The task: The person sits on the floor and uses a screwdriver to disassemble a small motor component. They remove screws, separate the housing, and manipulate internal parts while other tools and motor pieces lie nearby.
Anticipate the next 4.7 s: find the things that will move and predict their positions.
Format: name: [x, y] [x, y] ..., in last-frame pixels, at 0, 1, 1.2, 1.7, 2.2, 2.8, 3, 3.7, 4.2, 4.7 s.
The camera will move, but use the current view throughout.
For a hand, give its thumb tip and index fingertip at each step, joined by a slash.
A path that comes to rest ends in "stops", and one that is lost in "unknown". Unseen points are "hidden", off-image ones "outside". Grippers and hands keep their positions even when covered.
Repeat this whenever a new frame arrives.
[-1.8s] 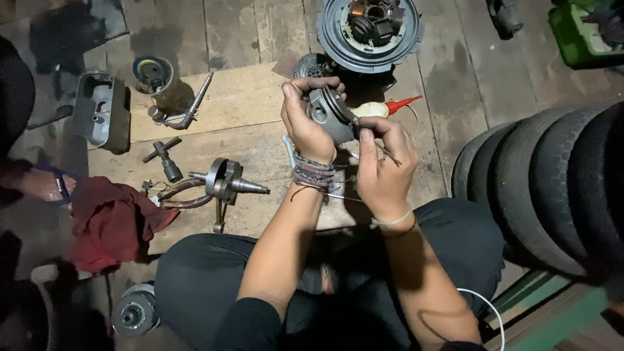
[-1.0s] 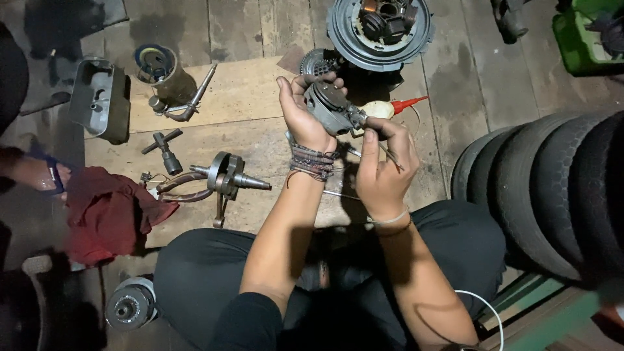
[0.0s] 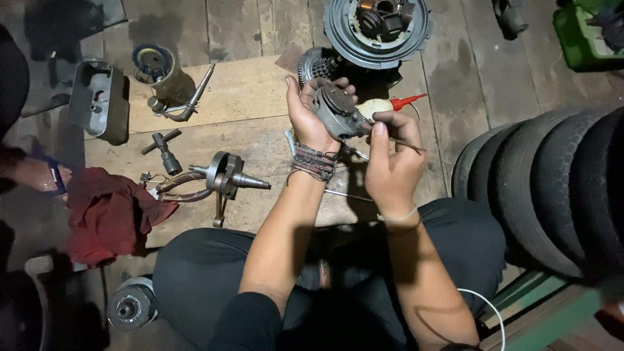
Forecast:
round gray metal motor component: [338, 111] [322, 102] [322, 102] [323, 102] [329, 105] [331, 104] [334, 115] [326, 118] [324, 108] [327, 105]
thin metal screwdriver rod: [392, 138] [399, 137] [393, 141] [390, 131] [386, 135] [435, 124] [447, 114] [421, 124] [402, 127] [382, 147]
left hand: [286, 79]/[326, 85] [267, 80]/[303, 73] [266, 80]/[303, 74] [268, 80]/[304, 75] [275, 78]/[311, 74] [282, 74]/[313, 74] [295, 89]/[317, 94] [286, 94]/[307, 99] [270, 87]/[304, 86] [271, 85]/[308, 81]
right hand: [383, 121]/[377, 117] [392, 124]/[391, 117] [384, 128]/[380, 119] [390, 119]/[385, 113] [381, 125]/[379, 117] [425, 110]/[420, 103] [436, 104]/[431, 100] [415, 116]/[410, 112] [413, 114]/[405, 104] [369, 127]/[362, 116]

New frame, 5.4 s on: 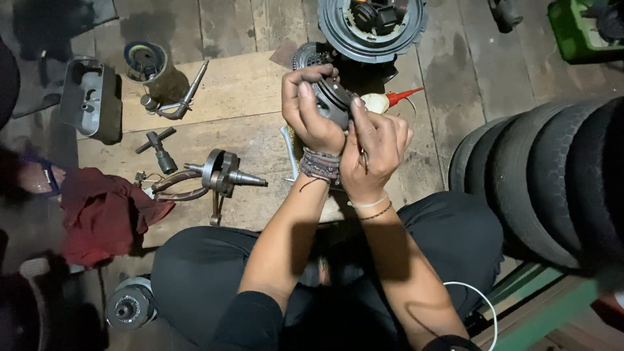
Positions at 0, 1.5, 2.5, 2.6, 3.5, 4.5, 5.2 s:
round gray metal motor component: [331, 101] [318, 96] [319, 95] [323, 97] [328, 101] [338, 107] [318, 99]
thin metal screwdriver rod: [363, 154] [376, 144] [389, 141] [390, 143] [396, 132] [406, 133] [391, 132]
left hand: [298, 83]/[318, 81] [273, 77]/[301, 68] [270, 72]/[295, 70] [276, 73]/[301, 69] [282, 73]/[308, 73] [290, 73]/[321, 79] [265, 77]/[296, 73]
right hand: [356, 119]/[352, 101] [364, 120]/[356, 103] [378, 122]/[370, 111] [379, 122]/[370, 109] [389, 117]/[381, 106] [396, 108]/[386, 101] [380, 116]/[373, 106]

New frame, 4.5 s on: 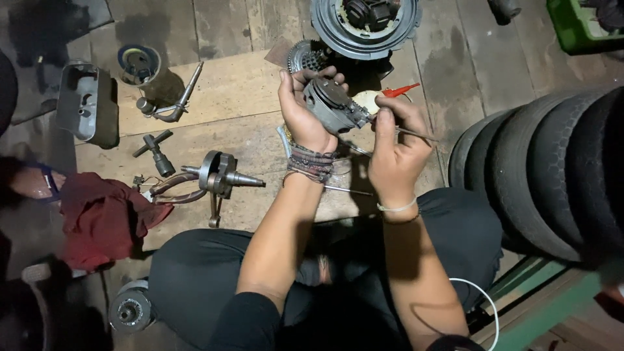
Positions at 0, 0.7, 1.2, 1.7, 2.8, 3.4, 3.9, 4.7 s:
round gray metal motor component: [332, 105] [312, 98] [317, 102] [312, 98] [301, 95] [308, 96] [313, 97] [271, 79]
thin metal screwdriver rod: [400, 131] [384, 130] [371, 146] [382, 146] [386, 154] [382, 154] [389, 154] [385, 122]
left hand: [282, 73]/[314, 77] [258, 77]/[288, 72] [250, 95]/[292, 83] [244, 92]/[286, 76] [225, 93]/[273, 72] [232, 92]/[279, 73] [242, 88]/[285, 68] [196, 65]/[236, 56]
right hand: [389, 106]/[379, 99] [373, 114]/[366, 104] [360, 124]/[351, 114] [371, 125]/[365, 113] [374, 135]/[368, 121] [370, 135]/[364, 124] [376, 133]/[371, 120] [364, 102]/[362, 83]

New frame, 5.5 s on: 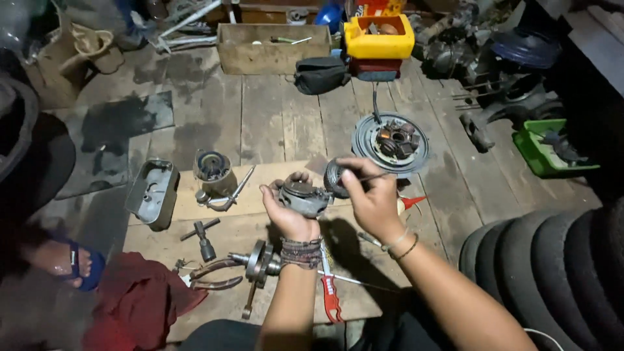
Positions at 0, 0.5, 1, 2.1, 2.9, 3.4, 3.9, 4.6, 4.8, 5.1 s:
round gray metal motor component: [304, 198] [319, 197] [334, 200] [308, 196] [322, 199] [319, 198] [315, 198] [324, 201] [320, 202] [310, 197]
thin metal screwdriver rod: [365, 179] [383, 203] [395, 217] [392, 199] [372, 206] [374, 202] [370, 204] [365, 215] [363, 217] [370, 217]
left hand: [260, 187]/[281, 184] [274, 188]/[297, 184] [294, 192]/[312, 187] [271, 186]/[286, 184] [282, 189]/[301, 184] [279, 193]/[297, 185] [272, 191]/[292, 186] [288, 198]/[305, 192] [286, 197]/[302, 192] [272, 194]/[289, 188]
right hand: [346, 172]/[337, 164] [369, 191]/[361, 183] [374, 203]/[365, 199] [376, 185]/[365, 183] [359, 196]/[349, 195] [361, 193]/[349, 193] [359, 195]/[349, 192] [347, 203]/[340, 198] [344, 204]/[337, 200] [353, 205]/[344, 198]

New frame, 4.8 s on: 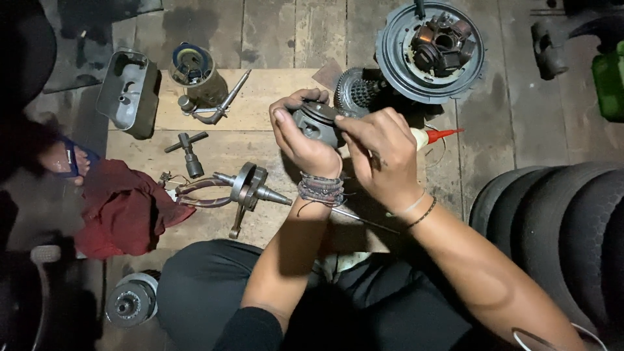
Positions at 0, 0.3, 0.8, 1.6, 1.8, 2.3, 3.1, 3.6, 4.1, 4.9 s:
round gray metal motor component: [318, 124] [306, 116] [320, 120] [321, 122] [319, 120] [324, 121] [315, 117] [307, 117] [319, 122] [339, 154]
thin metal screwdriver rod: [369, 152] [379, 154] [383, 148] [379, 143] [369, 161] [374, 159] [386, 157] [382, 155] [432, 113] [397, 129]
left hand: [272, 114]/[296, 109] [255, 107]/[279, 102] [266, 109]/[292, 103] [272, 108]/[298, 103] [272, 108]/[297, 104] [282, 104]/[304, 108] [261, 99]/[289, 99] [253, 105]/[278, 100] [257, 91]/[300, 91] [271, 97]/[330, 116]
right hand: [345, 131]/[337, 125] [358, 134]/[347, 123] [360, 128]/[349, 117] [356, 126]/[347, 120] [348, 137]/[340, 130] [351, 133]/[339, 124] [363, 134]/[356, 123] [363, 137]/[352, 127] [430, 96]/[428, 79] [405, 106]/[399, 101]

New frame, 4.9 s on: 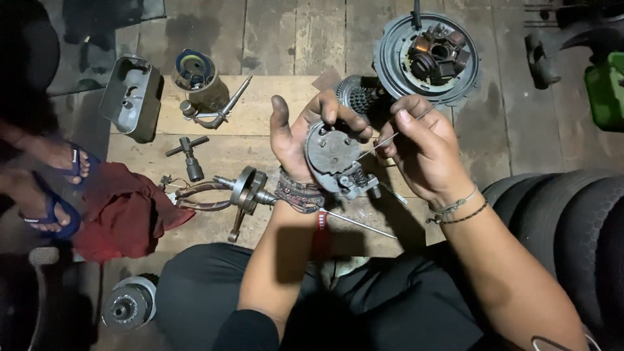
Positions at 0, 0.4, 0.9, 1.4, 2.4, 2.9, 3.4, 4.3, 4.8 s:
round gray metal motor component: [337, 159] [343, 161] [347, 158] [350, 159] [359, 154] [364, 151] [362, 153] [367, 159] [338, 141]
thin metal screwdriver rod: [394, 136] [390, 140] [390, 141] [389, 143] [392, 133] hidden hidden [407, 135] [421, 128]
left hand: [273, 104]/[329, 122] [280, 105]/[336, 123] [287, 104]/[338, 119] [292, 103]/[342, 122] [306, 101]/[345, 115] [314, 104]/[349, 114] [311, 105]/[350, 114] [326, 111]/[361, 123] [276, 122]/[309, 107]
right hand: [402, 114]/[396, 108] [399, 115]/[393, 113] [405, 107]/[399, 106] [405, 107]/[398, 104] [394, 112]/[375, 115] [383, 120]/[371, 118] [375, 126]/[378, 135] [414, 104]/[399, 91] [468, 106]/[457, 86]

